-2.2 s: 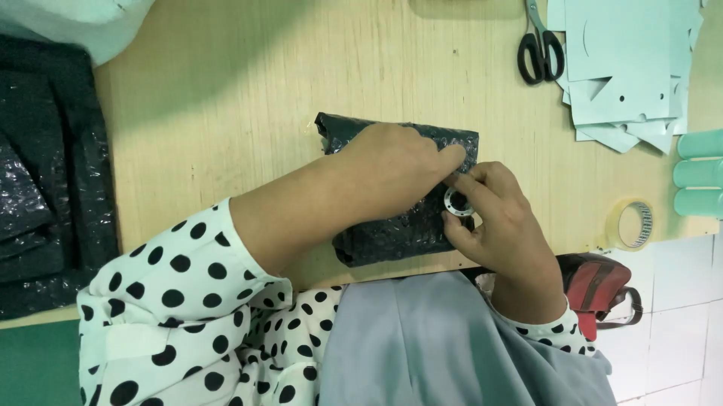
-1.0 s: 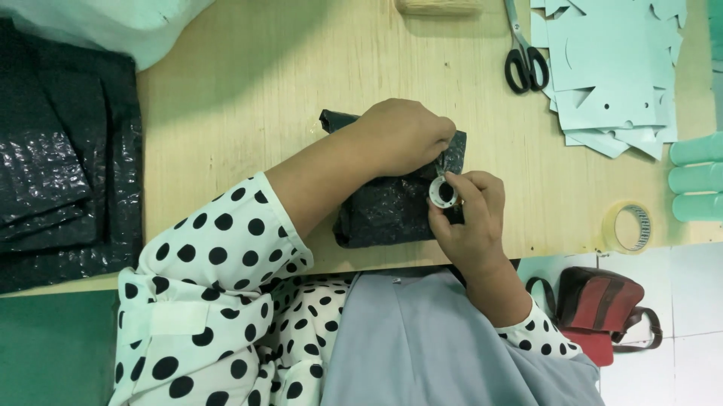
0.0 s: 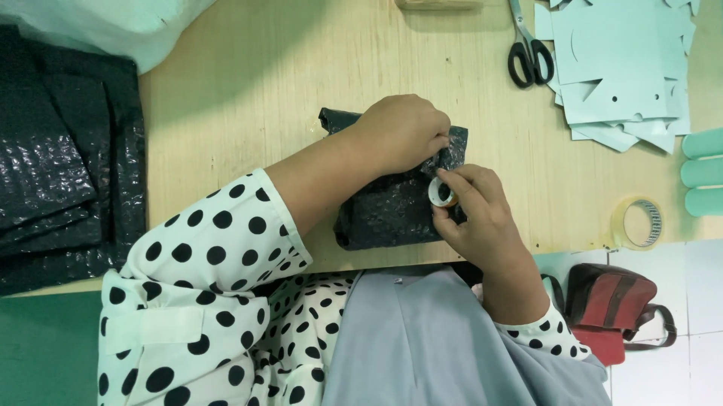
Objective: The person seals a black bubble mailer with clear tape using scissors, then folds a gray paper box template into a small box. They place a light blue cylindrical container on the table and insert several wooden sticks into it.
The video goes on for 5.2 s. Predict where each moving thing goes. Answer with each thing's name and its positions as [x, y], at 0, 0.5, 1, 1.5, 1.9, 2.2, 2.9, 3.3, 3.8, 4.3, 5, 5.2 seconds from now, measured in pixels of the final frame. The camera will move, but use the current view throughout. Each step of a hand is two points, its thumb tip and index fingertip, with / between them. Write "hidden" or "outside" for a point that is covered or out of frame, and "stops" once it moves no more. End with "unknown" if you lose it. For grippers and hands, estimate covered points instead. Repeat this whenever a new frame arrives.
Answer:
small tape roll with yellow-orange core: [442, 191] [440, 196] [441, 197] [443, 196] [441, 198] [437, 199] [445, 219] [443, 217] [442, 254] [440, 253] [435, 251] [432, 250]
left hand: [442, 138]/[429, 146] [440, 143]/[430, 138] [411, 222]/[415, 182] [406, 209]/[414, 175] [406, 210]/[419, 167] [404, 211]/[421, 168] [404, 203]/[420, 167] [404, 205]/[420, 168] [405, 201]/[420, 166] [424, 222]/[451, 187] [419, 201]/[441, 159] [426, 217]/[429, 159]
right hand: [440, 198]/[439, 172] [433, 203]/[430, 177] [434, 204]/[432, 179] [435, 206]/[440, 184] [435, 209]/[439, 187] [432, 212]/[432, 184] [435, 230]/[436, 203] [444, 220]/[445, 204] [442, 251]/[442, 225] [443, 248]/[436, 226] [438, 247]/[433, 223] [436, 249]/[431, 227]

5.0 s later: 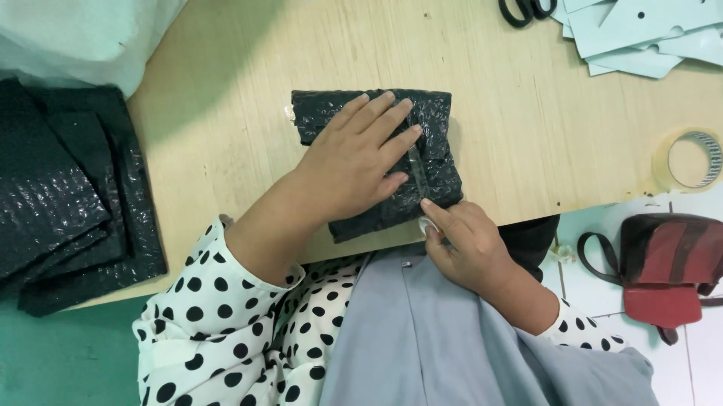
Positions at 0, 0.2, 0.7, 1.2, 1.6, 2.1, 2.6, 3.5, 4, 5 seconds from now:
small tape roll with yellow-orange core: [429, 228] [427, 228] [439, 229] [444, 229] [432, 222] [422, 204] [406, 188] [406, 192] [402, 193] [363, 174]
black-handled scissors: [525, 7] [525, 7] [525, 7] [525, 7] outside [524, 35] [546, 187] [489, 201] [501, 205] [551, 150]
left hand: [401, 179]/[417, 130] [411, 194]/[410, 132] [421, 194]/[445, 174] [445, 234]/[455, 210] [427, 232]/[439, 202] [422, 223]/[429, 184] [409, 209]/[410, 165] [410, 212]/[410, 167] [406, 214]/[404, 166] [364, 191]/[372, 151]
right hand: [434, 223]/[422, 199] [433, 225]/[421, 204] [433, 238]/[442, 218] [469, 226]/[472, 213] [516, 5]/outside [536, 40]/[538, 24] [554, 236]/[577, 164] [538, 221]/[529, 182] [545, 222]/[539, 193] [415, 158]/[402, 120]

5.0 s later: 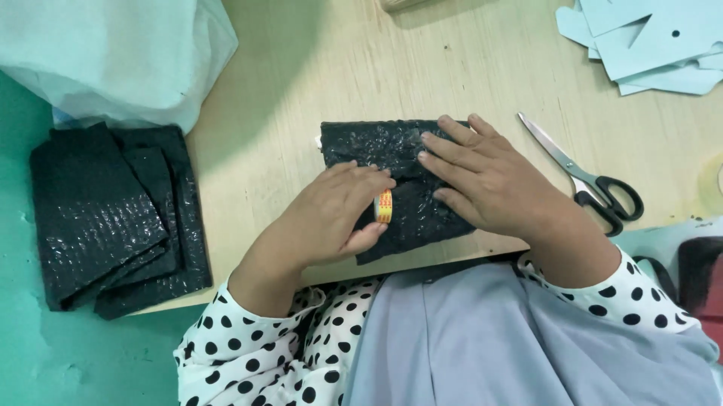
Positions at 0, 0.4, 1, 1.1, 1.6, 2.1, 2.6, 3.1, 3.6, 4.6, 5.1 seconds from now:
black bubble mailer package: [401, 184] [400, 182] [399, 178] [399, 178] [399, 178] [399, 178] [399, 178] [401, 178] [397, 182] [389, 184] [387, 185]
small tape roll with yellow-orange core: [383, 206] [372, 215] [362, 215] [370, 220] [388, 220] [409, 245] [440, 264] [415, 276] [399, 249] [419, 183] [413, 162]
left hand: [384, 221]/[392, 185] [374, 228]/[381, 193] [369, 231]/[378, 205] [371, 241]/[382, 222] [390, 243]/[387, 196] [376, 249]/[382, 248] [371, 258]/[374, 256] [335, 165]/[350, 126] [349, 184]/[355, 175] [371, 227]/[371, 190] [364, 224]/[360, 205]
right hand: [434, 190]/[420, 156] [429, 203]/[410, 156] [390, 230]/[361, 233] [380, 233]/[353, 230] [387, 220]/[384, 232] [412, 247]/[407, 260] [438, 291]/[453, 274] [419, 303]/[431, 280] [399, 275]/[408, 259] [427, 204]/[435, 188] [418, 168]/[424, 165]

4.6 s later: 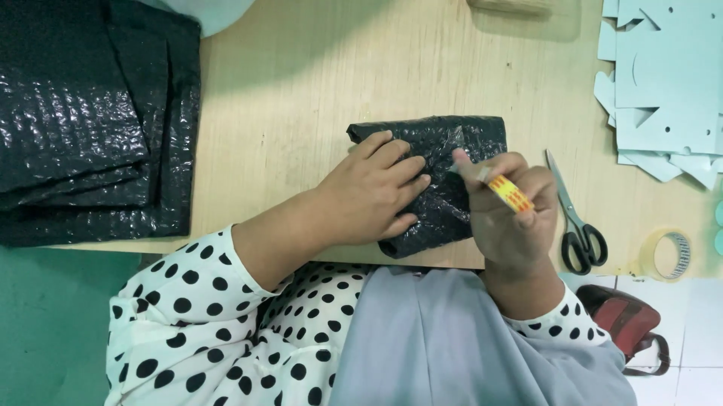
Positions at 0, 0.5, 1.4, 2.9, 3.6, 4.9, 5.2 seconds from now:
small tape roll with yellow-orange core: [511, 194] [490, 169] [430, 189] [422, 205] [454, 171] [419, 199] [421, 225]
left hand: [412, 220]/[424, 182] [413, 215]/[411, 194] [408, 210]/[399, 200] [405, 206]/[390, 205] [406, 211]/[393, 206] [403, 206]/[394, 206] [398, 205]/[391, 207]
right hand: [521, 218]/[520, 204] [499, 178]/[497, 175] [418, 199]/[428, 194] [420, 206]/[421, 213] [437, 173]/[445, 178] [418, 203]/[416, 209] [421, 233]/[425, 239]

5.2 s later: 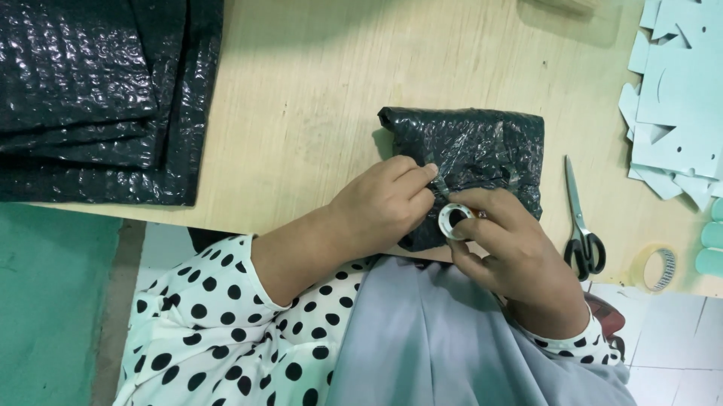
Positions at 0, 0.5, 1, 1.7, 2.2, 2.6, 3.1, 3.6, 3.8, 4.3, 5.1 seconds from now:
black bubble mailer package: [465, 175] [465, 176] [466, 175] [463, 177] [464, 175] [468, 175] [478, 178] [478, 178] [485, 175] stops
small tape roll with yellow-orange core: [456, 221] [449, 237] [449, 244] [439, 249] [446, 245] [452, 243] [449, 245] [449, 245] [449, 245] [446, 240] [458, 213]
black-handled scissors: [580, 224] [580, 224] [580, 224] [580, 224] [580, 224] [580, 224] [575, 223] [568, 223] [571, 230] [523, 247] [523, 232]
left hand: [433, 197]/[421, 198] [436, 195]/[427, 196] [435, 198]/[440, 191] [431, 224]/[434, 193] [418, 233]/[435, 204] [413, 234]/[438, 202] [428, 246]/[449, 192] [429, 242]/[447, 190] [439, 248]/[458, 203] [442, 242]/[447, 237] [463, 229]/[459, 214]
right hand: [452, 229]/[458, 235] [434, 253]/[451, 251] [436, 254]/[449, 257] [415, 255]/[427, 233] [425, 252]/[443, 250] [436, 265]/[461, 244] [572, 255]/[590, 245] [565, 257]/[576, 239] [566, 263]/[575, 249] [530, 287]/[543, 252] [545, 254]/[542, 222]

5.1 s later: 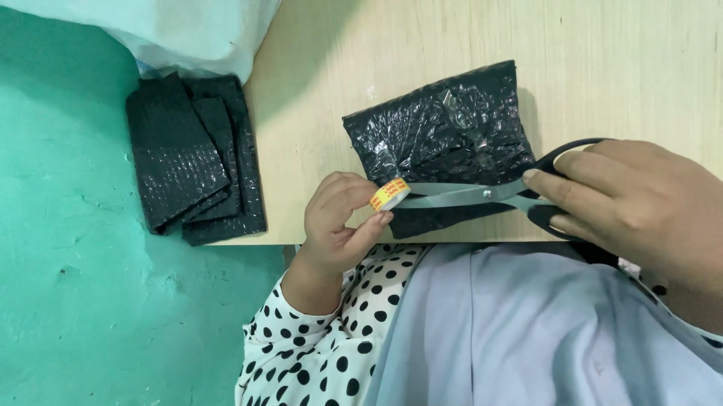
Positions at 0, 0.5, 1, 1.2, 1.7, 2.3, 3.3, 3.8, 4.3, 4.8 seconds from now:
small tape roll with yellow-orange core: [390, 195] [380, 195] [413, 190] [469, 225] [570, 258] outside outside outside stops
black-handled scissors: [493, 194] [506, 207] [712, 86] [676, 94] [686, 96] stops
left hand: [388, 210]/[382, 197] [378, 210]/[378, 194] [414, 210]/[410, 196] [467, 240]/[461, 223] [572, 282]/[570, 274] outside outside outside outside outside
right hand: [551, 212]/[535, 173] [577, 232]/[546, 195] [698, 138]/outside [684, 133]/[702, 116] [575, 269]/[576, 238] outside outside outside outside [721, 250]/outside

